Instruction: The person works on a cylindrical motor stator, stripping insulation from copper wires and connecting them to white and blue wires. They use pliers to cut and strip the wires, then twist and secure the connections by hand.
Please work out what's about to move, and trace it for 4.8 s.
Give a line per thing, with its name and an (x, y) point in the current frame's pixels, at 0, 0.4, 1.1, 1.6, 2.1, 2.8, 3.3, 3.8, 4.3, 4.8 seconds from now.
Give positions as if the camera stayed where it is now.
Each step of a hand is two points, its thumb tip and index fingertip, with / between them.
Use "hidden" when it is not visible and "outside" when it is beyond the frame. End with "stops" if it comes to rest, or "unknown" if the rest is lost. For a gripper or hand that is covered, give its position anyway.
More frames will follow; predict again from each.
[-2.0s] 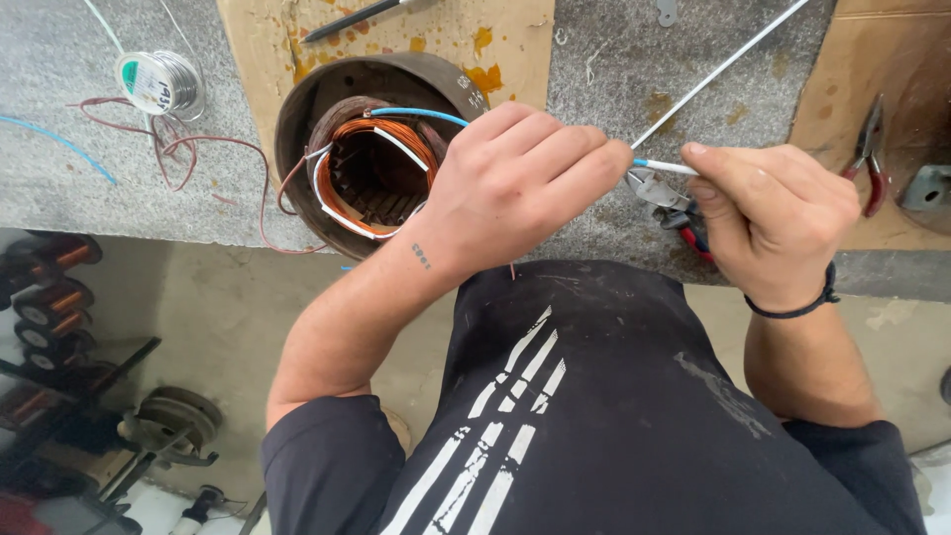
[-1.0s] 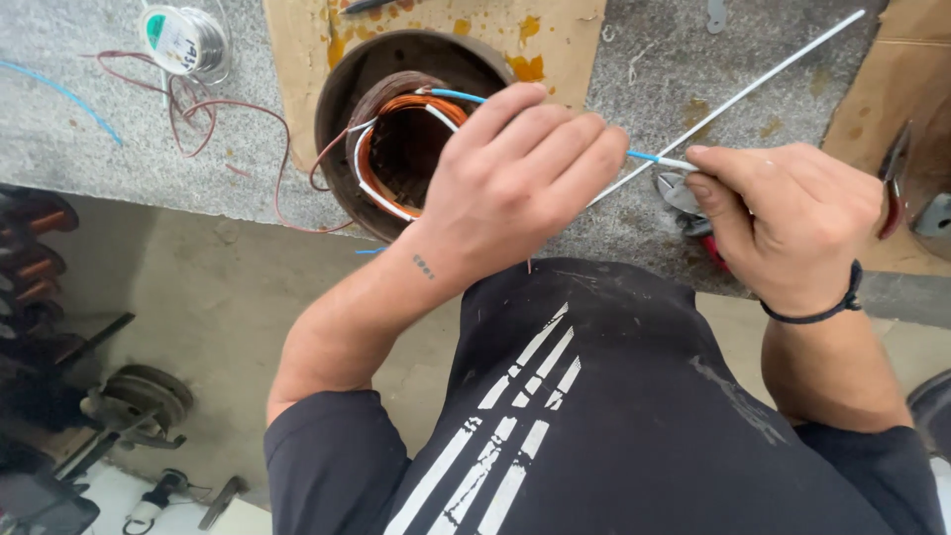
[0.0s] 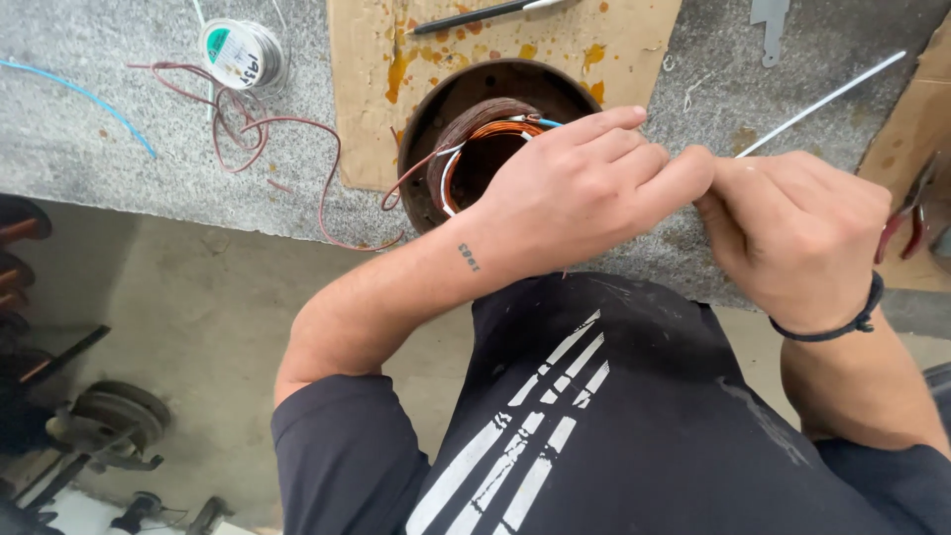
motor stator with copper windings: (493, 146) (501, 151) (518, 187) (513, 186) (518, 182) (512, 175) (490, 182) (490, 182) (503, 178) (507, 182)
white insulating sleeve: (717, 171) (693, 164) (757, 184) (662, 170) (647, 152) (676, 153) (739, 172) (716, 167) (619, 135) (571, 130)
blue lead wire: (553, 123) hidden hidden (626, 145) (617, 133) hidden hidden hidden (561, 121) hidden
left hand: (658, 152)/(676, 170) (641, 108)/(634, 150) (621, 66)/(619, 111) (644, 130)/(637, 130) (598, 98)/(600, 126) (580, 112)/(555, 113) (614, 129)/(625, 92) (570, 126)/(573, 122) (545, 111)/(551, 107) (553, 108)/(545, 105)
right hand: (702, 164)/(710, 181) (690, 167)/(702, 161) (772, 223)/(790, 195) (675, 192)/(683, 167) (677, 149)/(670, 145) (698, 169)/(707, 146) unknown

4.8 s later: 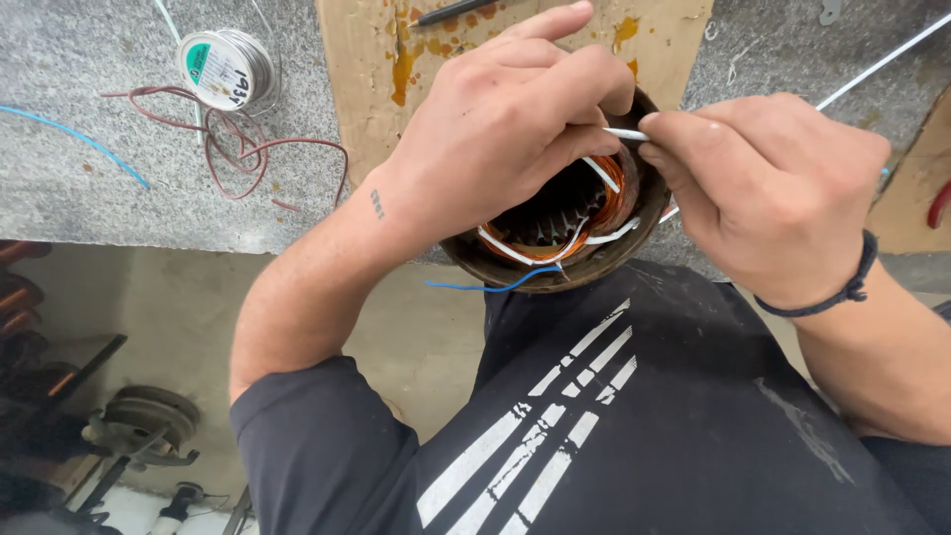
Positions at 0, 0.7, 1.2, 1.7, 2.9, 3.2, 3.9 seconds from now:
motor stator with copper windings: (556, 196) (551, 191) (540, 205) (540, 205) (540, 181) (539, 173) (534, 162)
white insulating sleeve: (632, 135) (765, 149) (823, 155) (742, 147) (611, 117) (613, 119) (607, 103)
left hand: (611, 112)/(605, 112) (635, 105)/(646, 116) (701, 150)/(685, 95) (662, 115)/(682, 91) (537, 79)/(531, 133) (531, 76)/(535, 132) (529, 73)/(530, 130)
right hand: (656, 128)/(657, 123) (897, 183)/(872, 157) (898, 174)/(870, 176) unknown

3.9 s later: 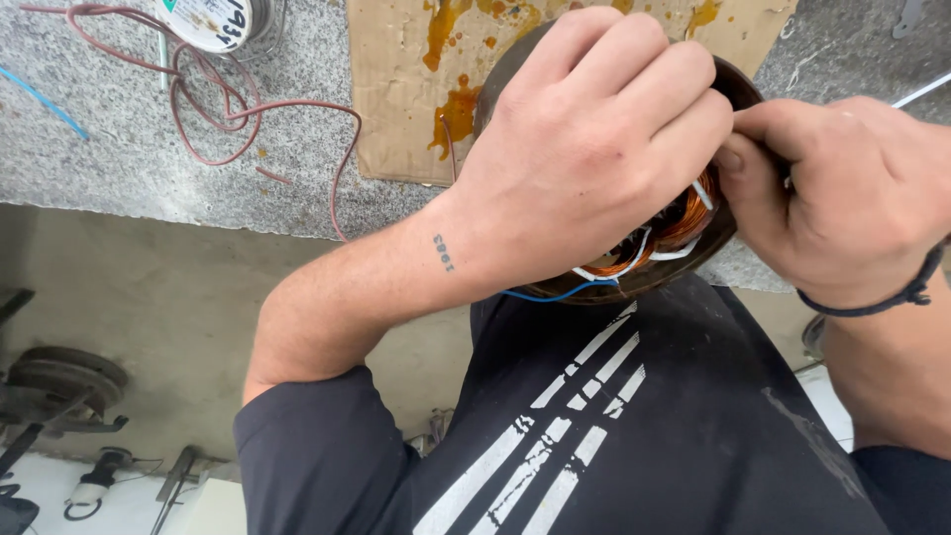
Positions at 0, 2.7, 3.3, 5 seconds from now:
motor stator with copper windings: (624, 171) (606, 158) (589, 107) (605, 186)
white insulating sleeve: (734, 114) (763, 143) (706, 92) (917, 181)
left hand: (693, 76)/(659, 143) (640, 65)/(613, 130) (636, 27)/(620, 116) (759, 170)/(734, 152)
right hand: (733, 133)/(746, 113) (788, 213)/(830, 175) (720, 102)/(727, 123) unknown

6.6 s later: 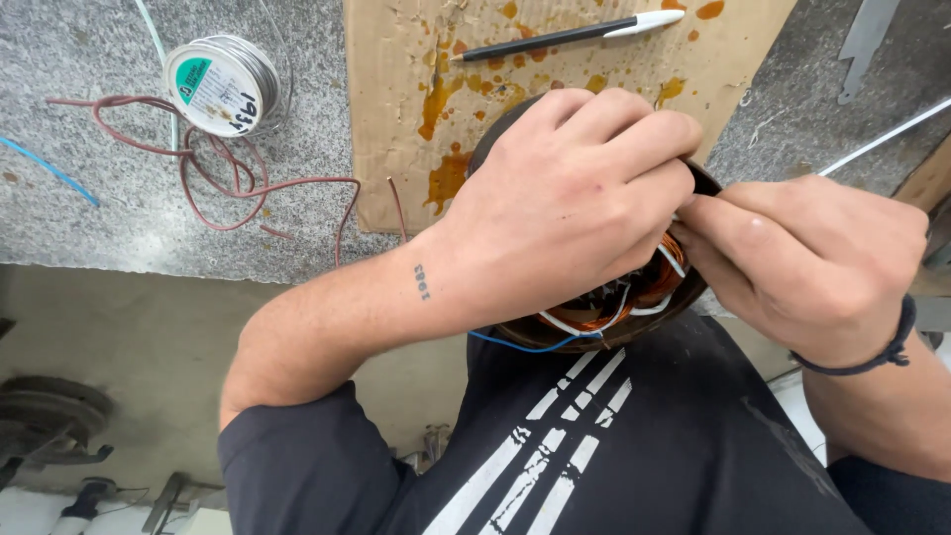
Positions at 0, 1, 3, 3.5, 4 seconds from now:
motor stator with copper windings: (597, 223) (623, 169) (597, 247) (601, 253) (598, 259)
white insulating sleeve: (687, 205) hidden (866, 256) (842, 256) (823, 259)
left hand: (661, 179)/(648, 192) (686, 168)/(662, 174) (759, 224)/(757, 179) (695, 221)/(716, 207) (670, 216)/(691, 209)

